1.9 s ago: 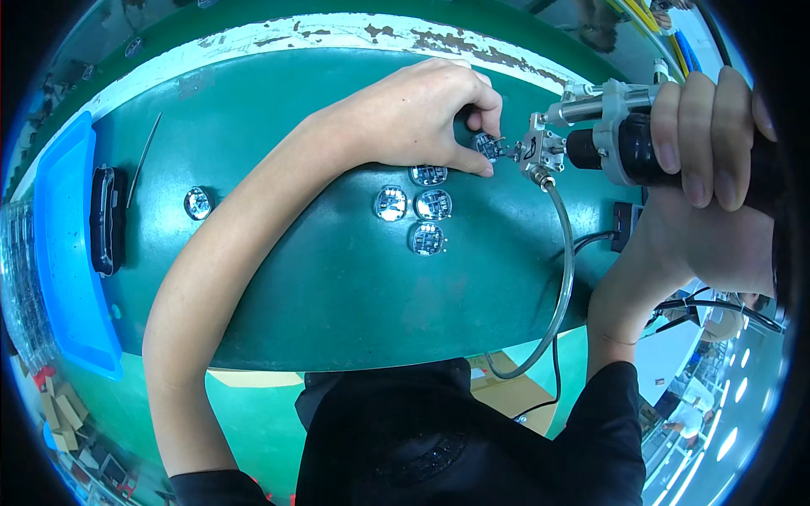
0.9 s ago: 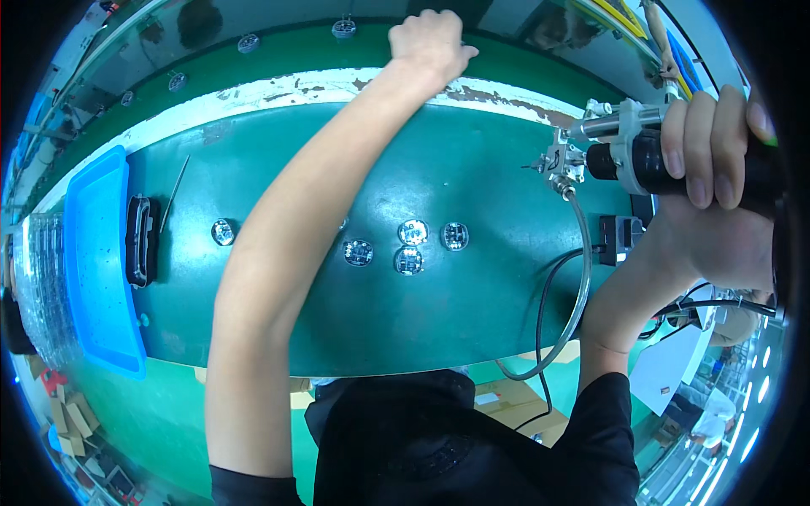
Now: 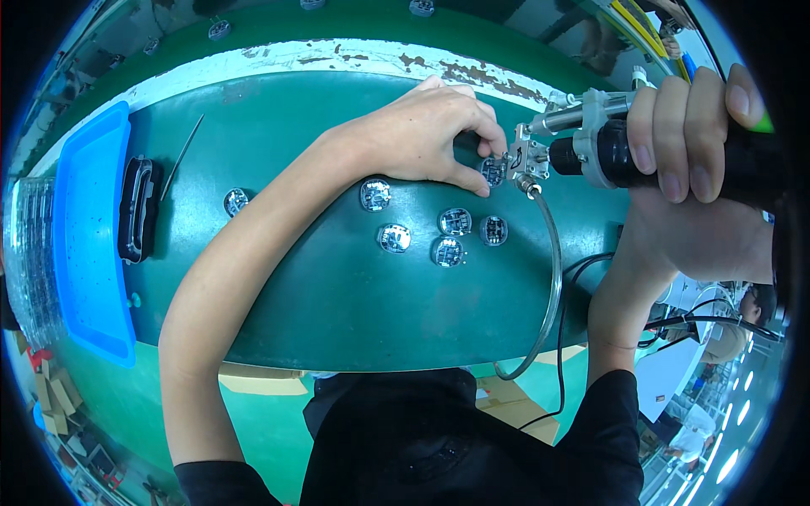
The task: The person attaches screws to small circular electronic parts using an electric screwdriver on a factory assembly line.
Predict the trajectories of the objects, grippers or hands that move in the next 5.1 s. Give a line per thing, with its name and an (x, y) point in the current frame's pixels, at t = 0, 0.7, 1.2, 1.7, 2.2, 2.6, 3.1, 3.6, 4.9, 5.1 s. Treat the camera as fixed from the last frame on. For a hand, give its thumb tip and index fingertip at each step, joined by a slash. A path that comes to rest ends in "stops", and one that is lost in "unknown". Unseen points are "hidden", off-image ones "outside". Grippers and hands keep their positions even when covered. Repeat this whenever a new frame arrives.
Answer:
black electric screwdriver with screw feeder: (620, 154) (665, 182) (636, 169) (623, 165) (692, 222) (680, 182) (639, 175) (615, 150) (611, 171) (624, 168)
small round electronic part: (492, 171) (488, 166) (489, 166) (487, 166) (447, 180) (426, 182) stops
small round electronic part: (421, 6) (421, 6) (421, 6) (421, 6) (421, 6) (501, 22) (498, 176) (483, 172) stops
left hand: (477, 190)/(473, 155) (479, 184)/(480, 152) (477, 185)/(479, 152) (478, 184)/(478, 152) (437, 181)/(452, 127) (512, 41)/(474, 9) (471, 186)/(476, 155) (475, 189)/(469, 152) (476, 185)/(475, 153) (463, 188)/(472, 156)

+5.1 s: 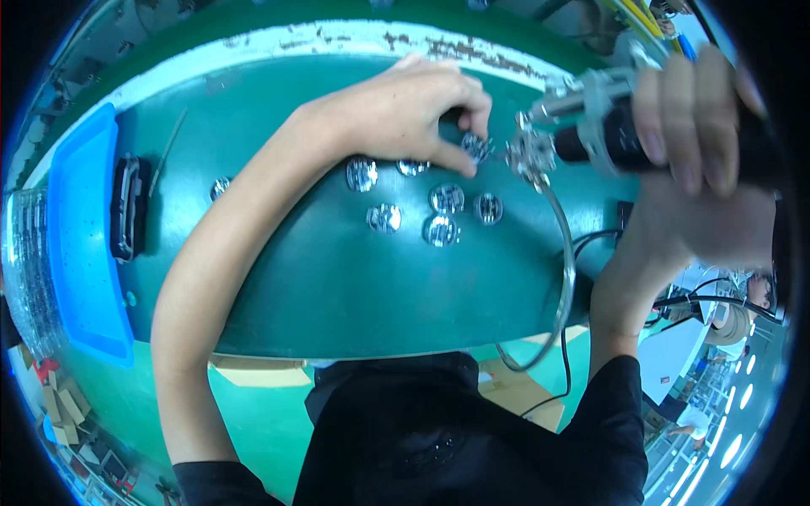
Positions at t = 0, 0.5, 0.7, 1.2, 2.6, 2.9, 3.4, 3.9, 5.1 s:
black electric screwdriver with screw feeder: (626, 137) (688, 133) (693, 143) (641, 123) (611, 132) (608, 122) (679, 146) (661, 119) (678, 155)
small round electronic part: (476, 147) (336, 173) stops
small round electronic part: hidden outside (466, 38) (491, 148) (475, 141) (479, 140) (367, 168) stops
small round electronic part: (185, 7) (185, 7) (185, 7) (185, 7) hidden hidden hidden (495, 130) (485, 133)
left hand: (458, 166)/(466, 132) (420, 9)/outside (461, 59)/(447, 29) (464, 168)/(467, 125) (462, 164)/(460, 125) (462, 162)/(461, 126) outside (477, 149)/(469, 111) (471, 165)/(469, 121)

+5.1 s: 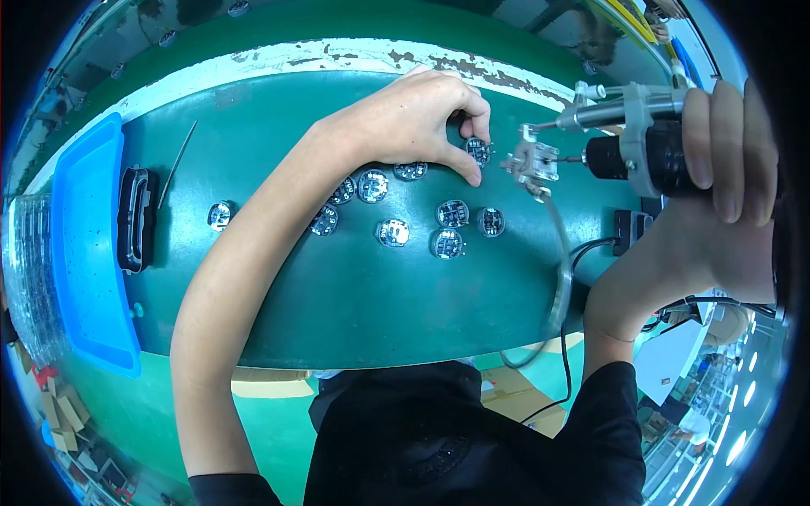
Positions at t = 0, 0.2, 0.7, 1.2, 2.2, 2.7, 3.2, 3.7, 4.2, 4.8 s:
black electric screwdriver with screw feeder: (661, 158) (619, 143) (595, 130) (627, 135) (625, 123) (609, 138) (596, 135) (716, 165) (727, 183) (767, 249)
small round electronic part: (477, 151) (462, 150) (458, 148) (458, 143) (464, 151) (462, 140) (460, 140) hidden hidden hidden
left hand: (466, 178)/(462, 136) (465, 173)/(463, 134) (465, 172)/(462, 134) (466, 174)/(469, 132) (478, 156)/(480, 134) (460, 174)/(470, 145) (464, 173)/(473, 142) (496, 226)/(479, 175) (405, 209)/(392, 175) (483, 210)/(432, 114)

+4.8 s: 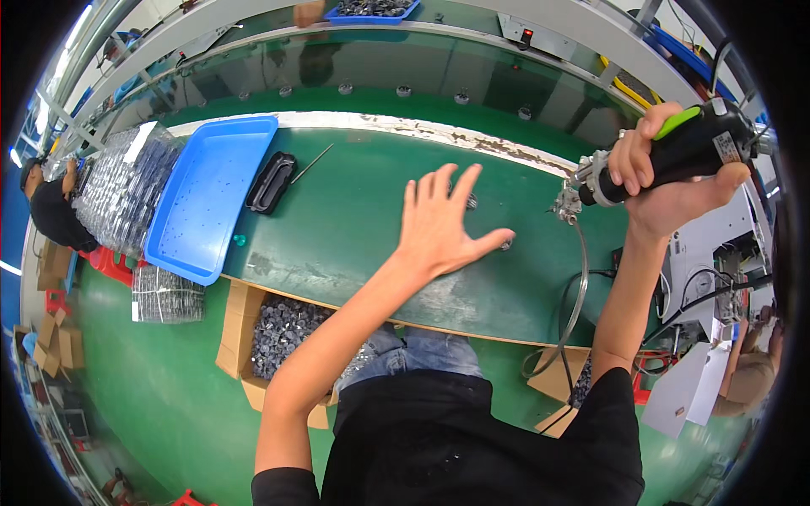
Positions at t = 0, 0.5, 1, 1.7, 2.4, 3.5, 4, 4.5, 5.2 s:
black electric screwdriver with screw feeder: (652, 159) (670, 168) (631, 159) (633, 163) (566, 96) (587, 152) (556, 142) (575, 138) (619, 171)
small round electronic part: hidden hidden hidden hidden (394, 100) (485, 189) (486, 188) (479, 184) (478, 182)
left hand: (499, 234)/(470, 169) (491, 234)/(480, 214) (305, 295)/(290, 282) (313, 370)/(324, 358) (406, 106)/(395, 100) (477, 203)/(485, 186) (479, 202)/(481, 185) (479, 197)/(477, 180) (479, 198)/(475, 177)
right hand: (752, 185)/(642, 118) (729, 169)/(666, 128) (694, 137)/(632, 120) (715, 140)/(630, 120) (653, 104)/(533, 84) (620, 126)/(610, 113) (586, 111)/(582, 111) (576, 89)/(570, 112) (674, 162)/(685, 165)

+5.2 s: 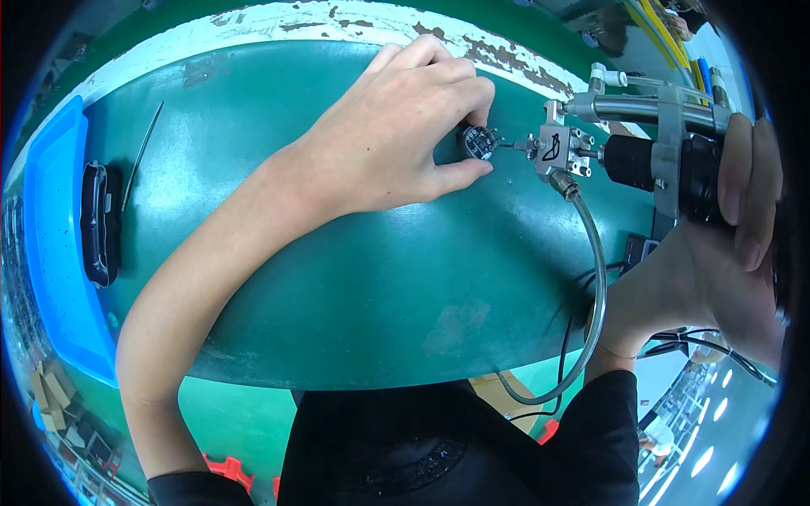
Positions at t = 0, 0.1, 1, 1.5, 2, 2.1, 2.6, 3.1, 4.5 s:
black electric screwdriver with screw feeder: (690, 175) (681, 173) (738, 205) (752, 195) (685, 169) (679, 171) (660, 166) (662, 146) (734, 247)
small round electronic part: (477, 142) (475, 144) (453, 213) stops
small round electronic part: hidden hidden outside outside (511, 151) (508, 152) (504, 153) (504, 151) (485, 164)
left hand: (470, 159)/(468, 123) (467, 160)/(465, 124) (438, 233)/(456, 161) outside (478, 171)/(487, 137) (478, 169)/(488, 134) (479, 168)/(484, 132) (481, 160)/(487, 123) (459, 182)/(482, 148)
right hand: (764, 254)/(765, 251) (762, 255)/(761, 251) (770, 288)/(776, 283) unknown

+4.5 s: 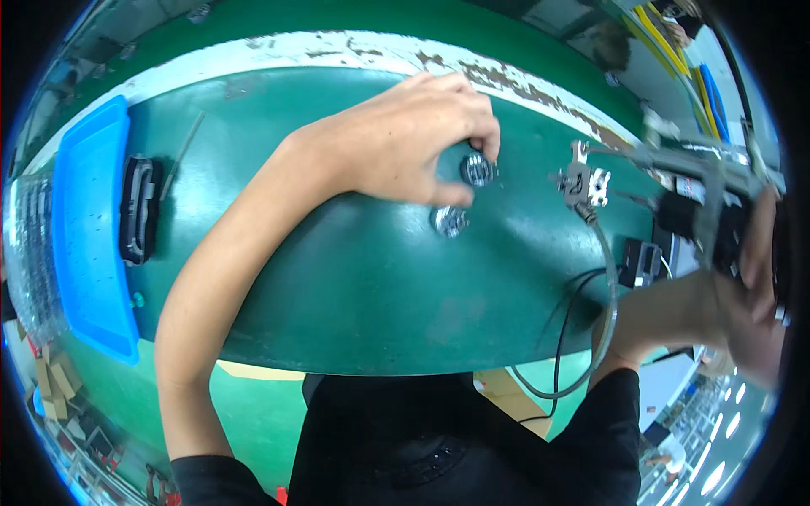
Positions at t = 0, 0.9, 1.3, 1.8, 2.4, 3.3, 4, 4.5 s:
black electric screwdriver with screw feeder: (721, 231) (652, 176) (644, 166) (630, 152) (663, 187) (700, 201) hidden hidden
small round electronic part: (477, 168) (422, 252) stops
left hand: (460, 187)/(479, 157) (496, 190)/(493, 155) (495, 190)/(493, 154) (500, 189)/(493, 148) (497, 188)/(487, 143) (499, 186)/(483, 140) (543, 178)/(547, 162) (244, 133)/(254, 113)
right hand: (736, 273)/(740, 275) (771, 258)/(758, 258) unknown

